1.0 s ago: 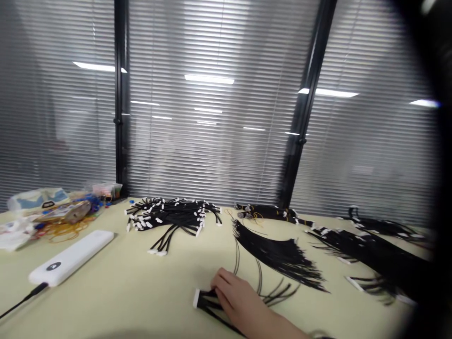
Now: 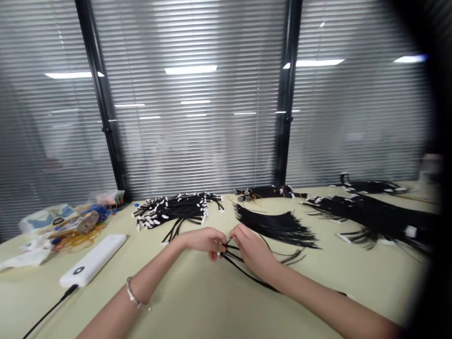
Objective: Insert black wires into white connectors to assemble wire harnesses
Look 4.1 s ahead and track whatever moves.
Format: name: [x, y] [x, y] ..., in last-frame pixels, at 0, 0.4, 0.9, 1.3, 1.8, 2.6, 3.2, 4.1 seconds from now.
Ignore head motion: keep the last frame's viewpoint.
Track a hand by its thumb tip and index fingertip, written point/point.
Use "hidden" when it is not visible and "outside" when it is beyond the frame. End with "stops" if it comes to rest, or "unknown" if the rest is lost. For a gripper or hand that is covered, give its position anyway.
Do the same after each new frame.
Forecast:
black wire harness with white connectors: [258, 270] [270, 269] [272, 267] [274, 266] [273, 266] [274, 266] [276, 265] [269, 266]
left hand: [230, 250]/[226, 250] [220, 259]/[221, 256] [218, 253]/[218, 247] [218, 251]/[219, 248] [216, 251]/[217, 246] [219, 255]/[221, 253] [221, 255]/[222, 254] [224, 260]/[226, 255]
right hand: [240, 240]/[232, 241] [239, 252]/[225, 248] [234, 263]/[224, 261] [230, 256]/[227, 257] [229, 254]/[228, 256] [228, 261]/[227, 263] [230, 252]/[231, 257] [257, 224]/[258, 226]

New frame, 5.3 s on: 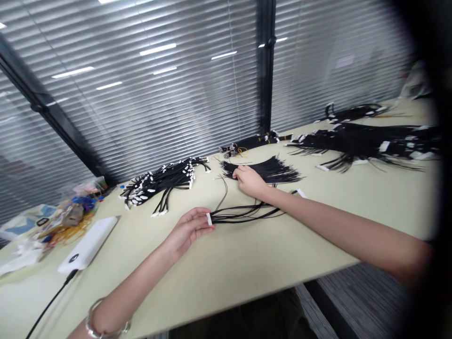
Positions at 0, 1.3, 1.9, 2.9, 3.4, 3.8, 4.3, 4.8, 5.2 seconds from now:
black wire harness with white connectors: [251, 211] [250, 201] stops
left hand: [208, 218]/[211, 212] [204, 220]/[201, 209] stops
right hand: [241, 178]/[236, 178] [224, 205]/[229, 207] [223, 205]/[226, 207] [224, 206]/[224, 207] [224, 206]/[224, 207] [224, 207]/[225, 208] [224, 205]/[226, 208] [223, 208]/[225, 210] [218, 212]/[217, 213]

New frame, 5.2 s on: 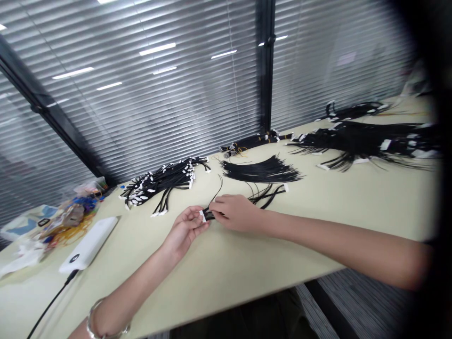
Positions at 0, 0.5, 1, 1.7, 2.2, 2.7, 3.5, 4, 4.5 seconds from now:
thin black wire: hidden hidden [265, 216] [255, 219] [255, 215] stops
right hand: [217, 211]/[216, 213] [214, 214]/[213, 216] [213, 217]/[211, 221] [230, 181]/[226, 181] [239, 179]/[236, 178] [241, 179]/[240, 179] [238, 175]/[237, 176] [238, 179]/[238, 180] [237, 175]/[234, 174]

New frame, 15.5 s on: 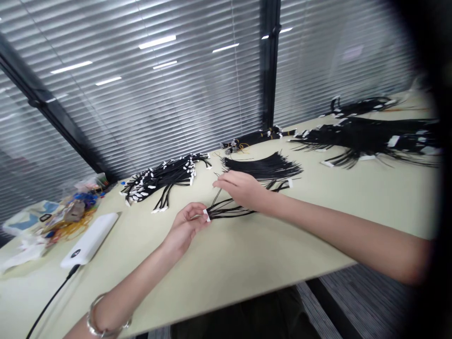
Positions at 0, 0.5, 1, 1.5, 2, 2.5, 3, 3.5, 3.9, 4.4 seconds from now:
black wire harness with white connectors: [247, 204] [243, 196] [245, 196] [250, 202] [249, 201] [249, 203] [251, 209] stops
left hand: [208, 217]/[206, 209] [201, 209]/[196, 203] [203, 209]/[198, 203] [202, 210]/[197, 202] [200, 210]/[196, 201] [202, 210]/[200, 203] [200, 210]/[198, 202] stops
right hand: [227, 186]/[215, 186] [219, 209]/[209, 208] [219, 211]/[209, 209] [218, 217]/[213, 216] [220, 209]/[208, 209] [219, 220]/[216, 221] [221, 226]/[215, 224] [220, 217]/[209, 216] [215, 208]/[217, 205] [220, 206]/[216, 206]

